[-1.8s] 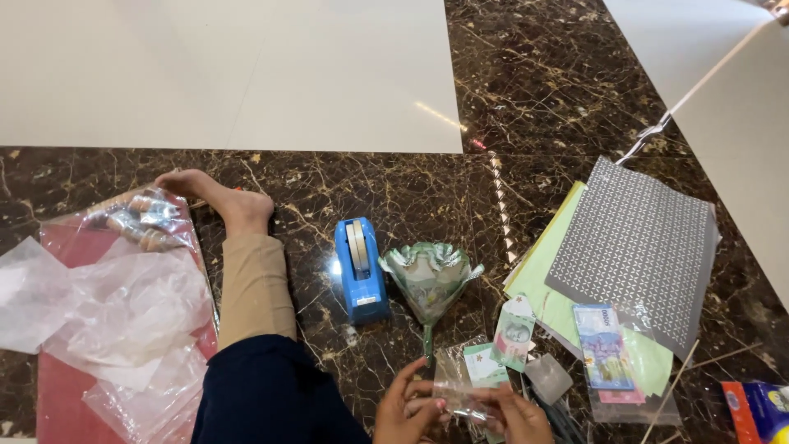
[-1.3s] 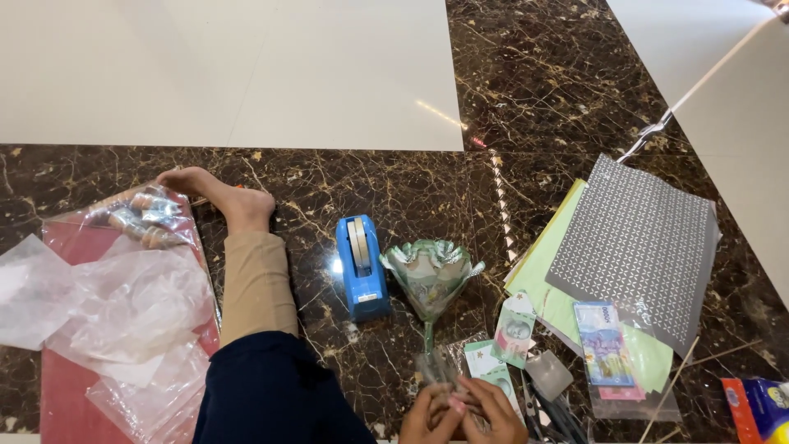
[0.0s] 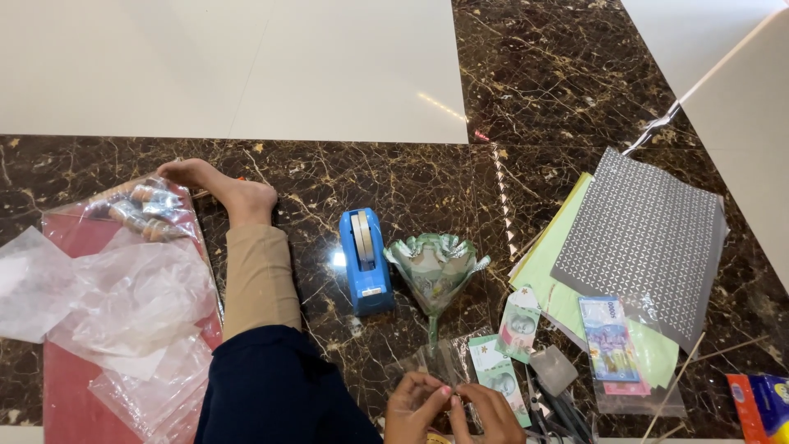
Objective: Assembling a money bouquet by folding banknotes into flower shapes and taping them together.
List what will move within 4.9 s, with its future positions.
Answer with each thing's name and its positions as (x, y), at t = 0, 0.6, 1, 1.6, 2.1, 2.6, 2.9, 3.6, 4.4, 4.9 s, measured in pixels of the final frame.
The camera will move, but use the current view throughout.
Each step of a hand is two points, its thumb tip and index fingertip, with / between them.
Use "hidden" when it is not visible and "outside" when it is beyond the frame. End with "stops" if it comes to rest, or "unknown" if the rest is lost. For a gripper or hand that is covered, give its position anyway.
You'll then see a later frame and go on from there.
clear plastic sleeve: (434, 372) (437, 381) (437, 376) (441, 376) (436, 379) (446, 386) (449, 390) (461, 407) (454, 384) (449, 375)
left hand: (241, 169)/(172, 169) (241, 175)/(172, 168) (242, 187)/(173, 166) (243, 188)/(171, 167) (241, 193)/(170, 167) (242, 190)/(169, 166) (240, 181)/(170, 170) (237, 169)/(169, 169) (237, 183)/(168, 166) (238, 184)/(168, 165)
right hand: (456, 406)/(458, 394) (466, 408)/(464, 401) (470, 409)/(465, 398) (466, 405)/(466, 397) (579, 385)/(584, 380) (505, 433)/(486, 389) (525, 407)/(513, 385) (483, 412)/(475, 401) (479, 392)/(475, 381) (477, 390)/(479, 381)

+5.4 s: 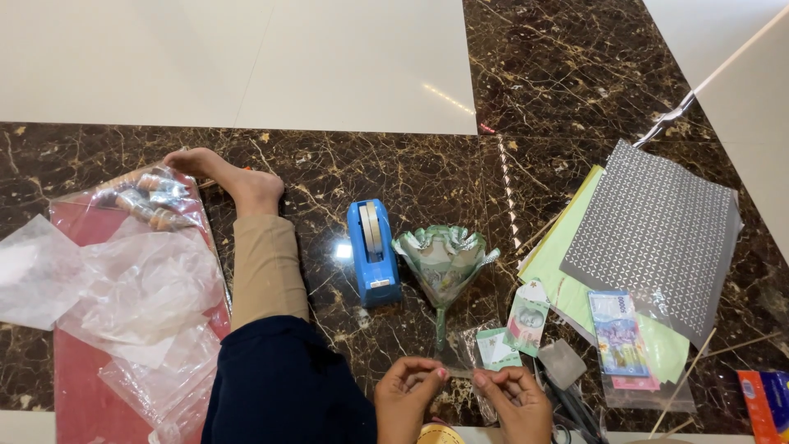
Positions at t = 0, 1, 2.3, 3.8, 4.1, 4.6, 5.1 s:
clear plastic sleeve: (457, 372) (458, 358) (451, 368) (437, 363) (440, 363) stops
green banknote with pointed folded tip: (528, 319) (528, 319) (528, 326) (519, 336) (518, 337) (517, 346) (513, 344)
right hand: (485, 384)/(494, 385) (475, 387)/(470, 371) (527, 325)/(560, 307) (514, 356)/(513, 357) (513, 354)/(511, 355) (510, 356)/(513, 349) (507, 355)/(507, 352)

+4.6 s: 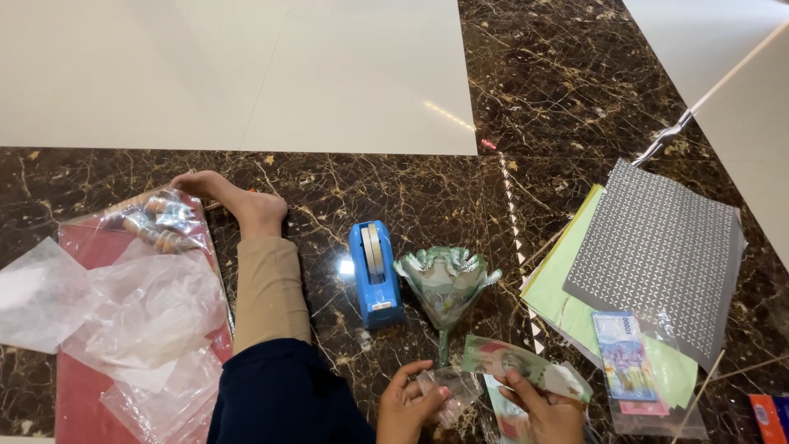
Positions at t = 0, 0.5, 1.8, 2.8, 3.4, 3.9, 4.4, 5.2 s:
green banknote with pointed folded tip: (523, 368) (518, 365) (466, 378) (401, 370) (420, 373) (456, 378) (446, 333) (438, 309)
right hand: (516, 378)/(518, 371) (513, 377)/(512, 374) (485, 390)/(483, 383) (498, 398)/(521, 371) (488, 392)/(504, 370) (463, 422)/(449, 392) (453, 362)/(452, 353) (447, 340)/(455, 329)

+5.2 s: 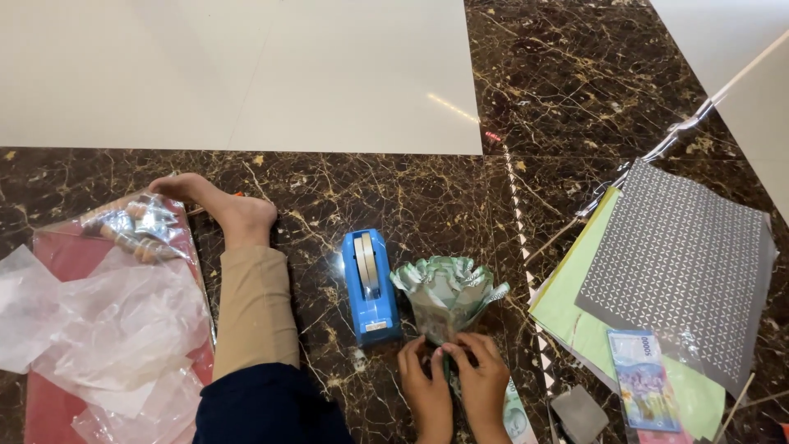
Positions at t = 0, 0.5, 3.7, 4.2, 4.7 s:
green banknote flower with stem: (449, 298) (447, 295) (497, 360) (505, 364) (401, 292)

